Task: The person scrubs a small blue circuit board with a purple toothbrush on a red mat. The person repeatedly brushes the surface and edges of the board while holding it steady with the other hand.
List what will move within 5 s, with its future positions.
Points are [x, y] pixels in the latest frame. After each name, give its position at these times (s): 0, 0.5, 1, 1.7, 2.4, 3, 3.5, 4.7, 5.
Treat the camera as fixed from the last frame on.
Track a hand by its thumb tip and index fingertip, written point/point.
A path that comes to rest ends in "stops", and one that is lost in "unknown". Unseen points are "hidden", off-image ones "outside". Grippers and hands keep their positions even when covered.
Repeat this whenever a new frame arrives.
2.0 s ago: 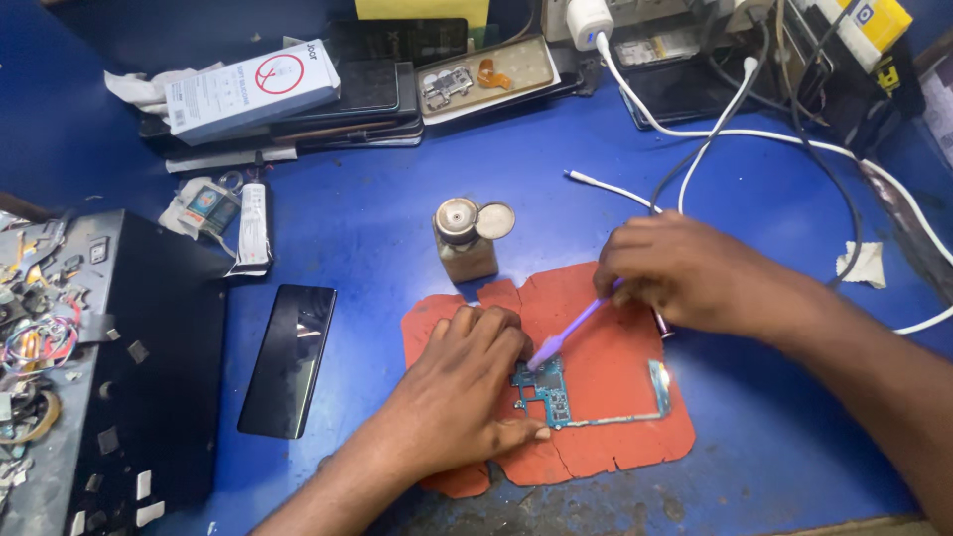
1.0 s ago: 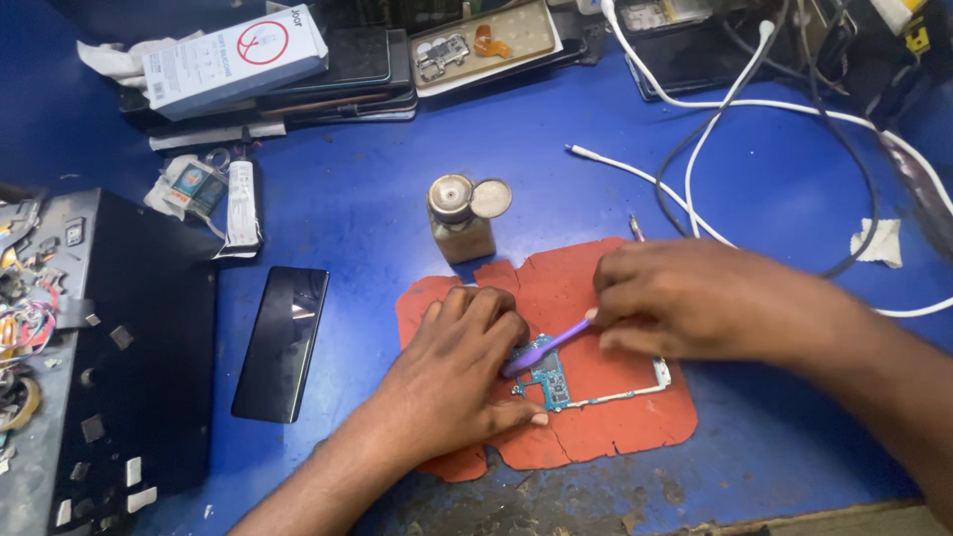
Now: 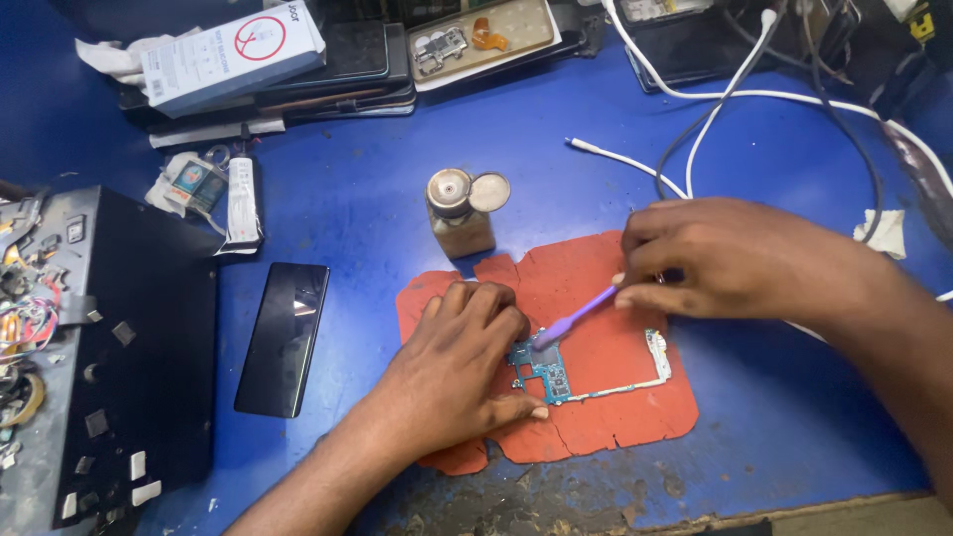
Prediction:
purple toothbrush: [584, 311] [563, 337] [567, 333] [569, 344] [587, 317] [591, 329] [580, 348] [578, 360] [576, 343]
left hand: [540, 422]/[519, 331] [539, 420]/[518, 332] [540, 422]/[517, 332] [540, 420]/[517, 330] [540, 421]/[519, 330] [539, 420]/[520, 329] [539, 422]/[520, 331] [534, 412]/[550, 337] [533, 412]/[551, 337]
right hand: [619, 330]/[616, 305] [616, 334]/[613, 309] [622, 332]/[615, 316] [626, 341]/[632, 325] [627, 330]/[623, 315] [633, 339]/[624, 322] [631, 345]/[638, 327] [621, 301]/[603, 305] [632, 294]/[607, 290]

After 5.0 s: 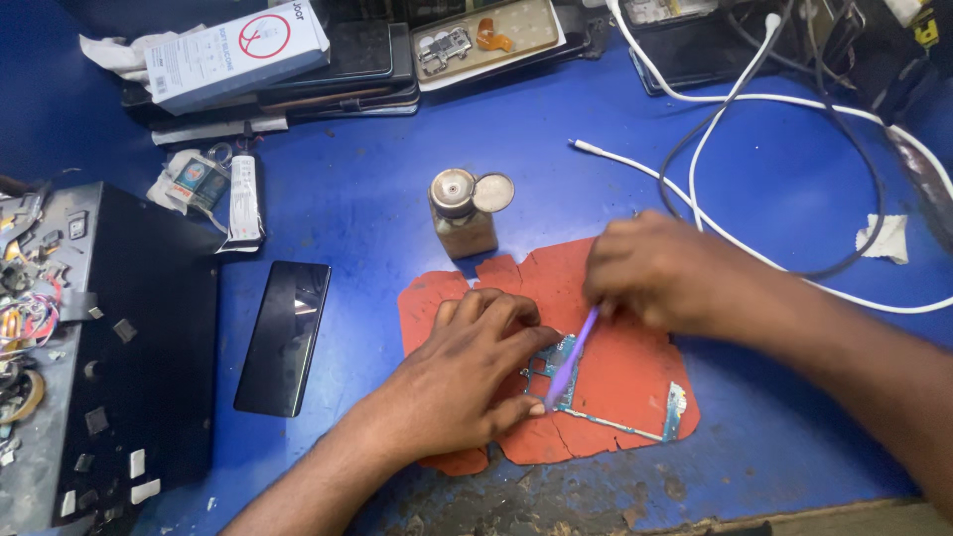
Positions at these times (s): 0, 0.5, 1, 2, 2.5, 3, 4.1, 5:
purple toothbrush: [578, 345] [594, 312] [575, 363] [574, 358] [575, 331] [588, 303] [577, 352] [578, 363]
left hand: [535, 415]/[554, 339] [522, 405]/[548, 334] stops
right hand: [634, 297]/[610, 293] [630, 286]/[609, 284] [617, 310]/[599, 308] [628, 308]/[603, 307] [635, 298]/[604, 288] [625, 281]/[613, 274] [640, 312]/[607, 305] [630, 310]/[606, 306]

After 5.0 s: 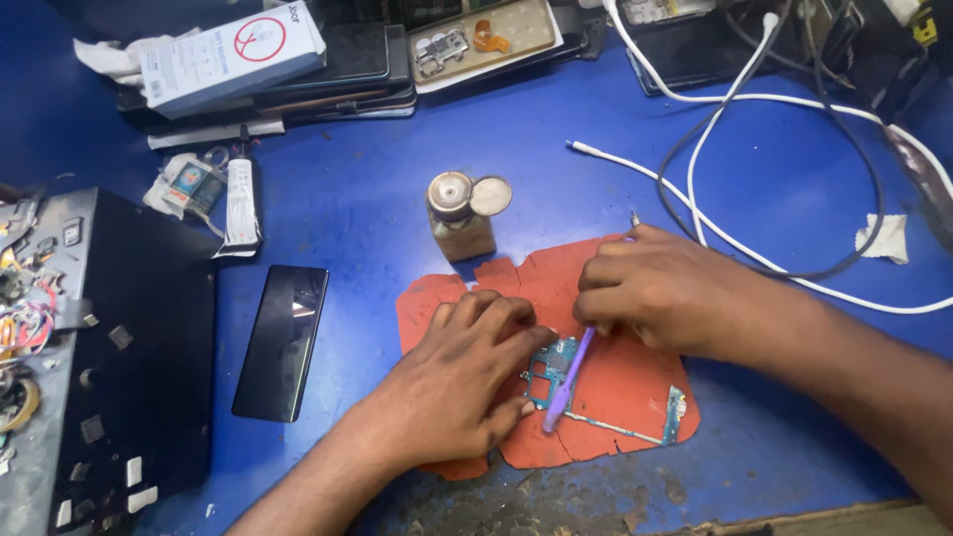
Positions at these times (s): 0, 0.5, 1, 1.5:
purple toothbrush: [576, 365] [594, 308] [590, 327] [579, 346]
right hand: [628, 312]/[604, 308] [629, 285]/[608, 277] [641, 300]/[613, 286] [644, 318]/[609, 306]

